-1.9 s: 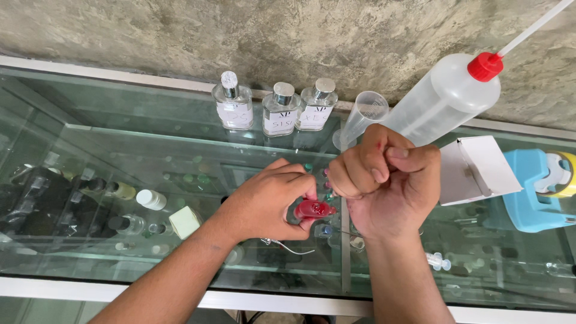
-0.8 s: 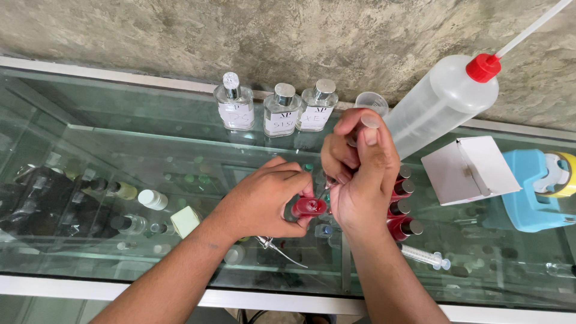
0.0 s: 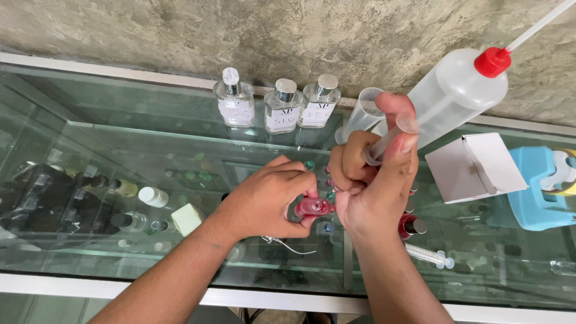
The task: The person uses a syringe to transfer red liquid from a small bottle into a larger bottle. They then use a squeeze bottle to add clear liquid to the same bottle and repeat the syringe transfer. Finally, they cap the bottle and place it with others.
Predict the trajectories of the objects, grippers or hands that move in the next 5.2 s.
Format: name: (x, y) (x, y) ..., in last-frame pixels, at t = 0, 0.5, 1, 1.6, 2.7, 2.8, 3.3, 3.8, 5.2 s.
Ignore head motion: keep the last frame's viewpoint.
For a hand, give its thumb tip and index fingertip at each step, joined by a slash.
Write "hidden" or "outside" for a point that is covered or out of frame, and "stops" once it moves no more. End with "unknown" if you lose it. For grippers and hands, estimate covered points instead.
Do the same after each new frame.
clear plastic syringe with needle: (373, 155) (384, 166) (383, 167) (386, 168) (371, 173) (370, 175) (353, 157) (356, 150) (383, 162)
right hand: (411, 140)/(375, 106) (437, 156)/(367, 193) (492, 187)/(371, 197) (439, 145)/(388, 188) (397, 151)/(387, 175) (389, 148)/(385, 175) (355, 140)/(350, 153) (366, 128)/(346, 139) (425, 148)/(365, 190)

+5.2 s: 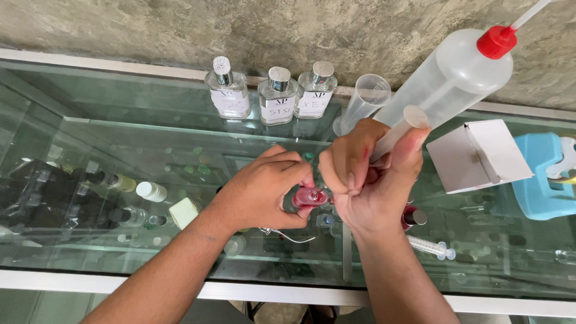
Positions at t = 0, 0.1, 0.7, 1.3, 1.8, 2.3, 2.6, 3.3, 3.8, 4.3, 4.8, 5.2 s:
clear plastic syringe with needle: (378, 151) (379, 151) (379, 156) (386, 158) (382, 159) (372, 162) (368, 163) (343, 145) (358, 135) (370, 141) (379, 146) (382, 145)
right hand: (421, 135)/(359, 181) (424, 137)/(359, 186) (456, 129)/(369, 192) (437, 137)/(384, 182) (412, 145)/(381, 179) (392, 146)/(383, 169) (381, 151)/(377, 165) (345, 121)/(337, 132) (371, 112)/(348, 121) (400, 121)/(364, 110) (420, 126)/(363, 177) (433, 125)/(363, 183)

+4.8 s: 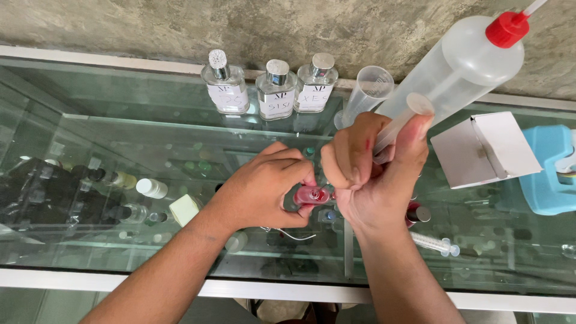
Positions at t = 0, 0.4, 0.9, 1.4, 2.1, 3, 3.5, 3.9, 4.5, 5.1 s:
clear plastic syringe with needle: (380, 142) (383, 141) (386, 144) (387, 147) (376, 159) (356, 146) (362, 146) (371, 138) (378, 134) (389, 147)
right hand: (424, 122)/(363, 174) (438, 120)/(363, 182) (465, 110)/(378, 184) (435, 118)/(388, 168) (403, 134)/(387, 157) (365, 138)/(342, 151) (368, 115)/(361, 135) (386, 113)/(364, 129) (408, 114)/(371, 107) (436, 119)/(373, 149)

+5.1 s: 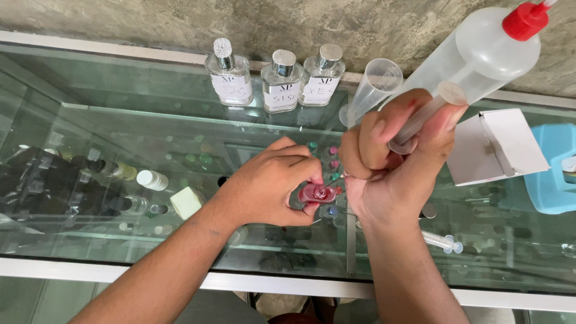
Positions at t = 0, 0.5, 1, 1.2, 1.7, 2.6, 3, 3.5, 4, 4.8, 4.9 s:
clear plastic syringe with needle: (402, 140) (407, 137) (421, 132) (441, 131) (436, 125) (422, 131) (417, 137) (412, 142) (410, 142) (394, 131) (384, 121)
right hand: (455, 112)/(385, 142) (468, 115)/(385, 172) (534, 117)/(402, 174) (553, 100)/(430, 172) (525, 81)/(439, 146) (492, 90)/(452, 139) (483, 96)/(455, 132) (470, 100)/(455, 125) (465, 103)/(453, 124) (443, 109)/(414, 110) (414, 96)/(385, 103)

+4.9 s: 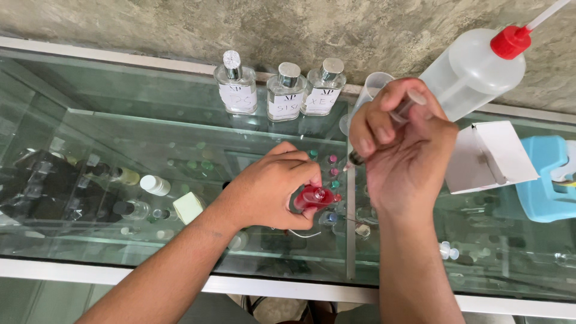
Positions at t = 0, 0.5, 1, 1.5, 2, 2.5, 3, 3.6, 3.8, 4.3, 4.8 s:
clear plastic syringe with needle: (385, 129) (371, 134) (374, 134) (389, 133) (389, 141) (404, 137) (403, 136) (417, 145) (420, 146) (411, 150) (405, 156)
right hand: (412, 107)/(386, 113) (398, 102)/(388, 111) (415, 99)/(402, 107) (434, 101)/(410, 103) (438, 120)/(416, 96) (462, 117)/(403, 156) (464, 114)/(392, 164) (497, 130)/(421, 173) (501, 128)/(425, 175) (480, 128)/(430, 174) (462, 139)/(433, 168)

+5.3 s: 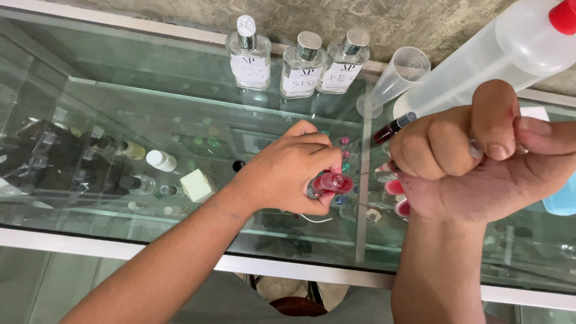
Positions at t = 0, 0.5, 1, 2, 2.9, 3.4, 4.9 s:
clear plastic syringe with needle: (453, 147) (457, 157) (543, 282) (453, 273) (464, 277) (470, 279) (470, 279)
small glass bottle of red liquid: (330, 184) (331, 184) (332, 188) (334, 193) (334, 193) (332, 198) (342, 226)
silver spray pump with dip tube: (301, 215) (301, 215) (304, 221) (310, 234) (402, 223) (376, 210) (348, 219)
left hand: (327, 195)/(324, 175) (325, 192)/(327, 174) (328, 205)/(334, 175) (310, 255)/(305, 231) (328, 216)/(318, 161) (334, 212)/(338, 187) (334, 235)/(345, 204)
right hand: (521, 134)/(491, 151) (526, 134)/(493, 157) outside (463, 284)/(462, 287) (399, 238)/(407, 215) (377, 223)/(377, 202) (346, 237)/(342, 193)

